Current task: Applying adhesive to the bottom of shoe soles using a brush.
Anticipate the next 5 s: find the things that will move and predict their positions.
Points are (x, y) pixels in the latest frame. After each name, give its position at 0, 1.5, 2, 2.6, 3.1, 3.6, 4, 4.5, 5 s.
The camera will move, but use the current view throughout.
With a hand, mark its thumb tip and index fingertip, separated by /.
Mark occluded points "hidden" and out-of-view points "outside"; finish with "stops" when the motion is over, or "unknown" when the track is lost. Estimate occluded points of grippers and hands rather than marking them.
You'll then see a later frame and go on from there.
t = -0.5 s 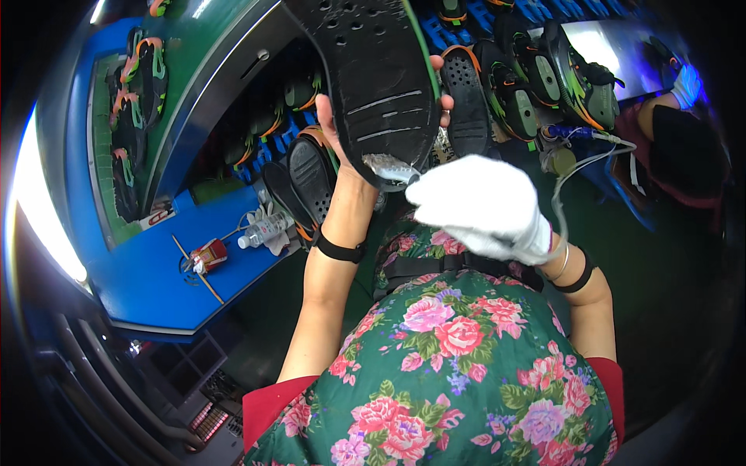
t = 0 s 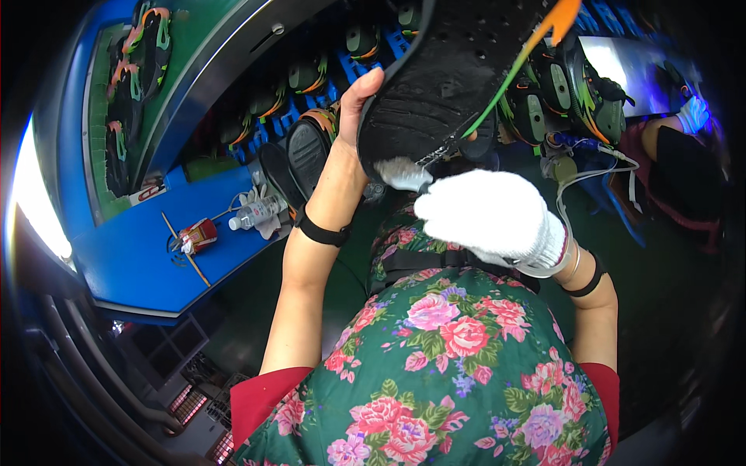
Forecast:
black sole with orange and green trim: (455, 70) (191, 33) (189, 8) (173, 22) stops
black sole with orange and green trim: (308, 157) (308, 157) (308, 157) (308, 157) (324, 169) (323, 178) (361, 152) (411, 130) (407, 122)
glue brush with feed tube: (429, 188) (508, 131) (490, 145) (465, 136) (433, 155) (390, 165) (366, 148) (389, 92) (380, 124)
left hand: (370, 62)/(450, 59) (138, 133)/(210, 7) (168, 62)/(207, 11) (242, 189)/(260, 166) (316, 173)/(289, 169) (313, 195)/(335, 166) (299, 150)/(351, 112) (341, 138)/(417, 111) (349, 139)/(411, 107)
right hand: (450, 227)/(430, 224) (527, 147)/(523, 127) (496, 151)/(490, 133) (478, 138)/(467, 119) (452, 151)/(439, 136) (417, 164)/(400, 141) (386, 163)/(378, 146) (398, 160)/(381, 124) (415, 181)/(397, 143)

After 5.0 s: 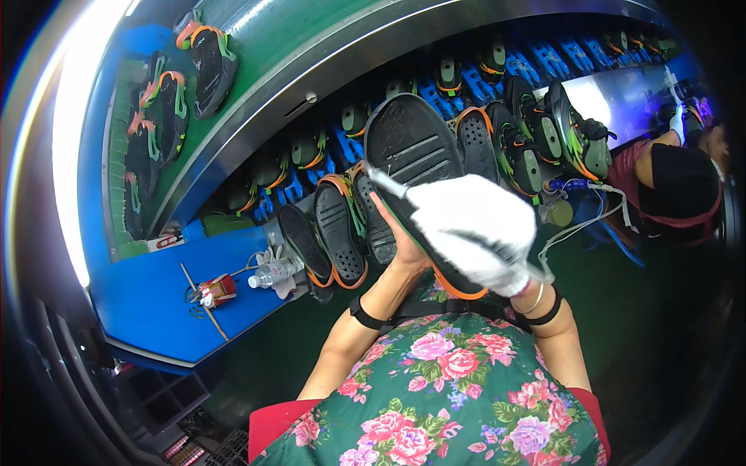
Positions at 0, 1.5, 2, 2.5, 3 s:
black sole with orange and green trim: (422, 190) (400, 183) (400, 160) (389, 155) (387, 148)
glue brush with feed tube: (408, 195) (431, 217) (434, 227) (449, 230) (442, 238)
left hand: (371, 207)/(425, 176) (332, 191)/(423, 163) (327, 177)/(431, 155) (316, 169)/(421, 135) (299, 170)/(414, 119)
right hand: (437, 242)/(424, 210) (449, 251)/(438, 241) (451, 269)/(436, 260) (466, 260)/(459, 253) (461, 270)/(456, 263)

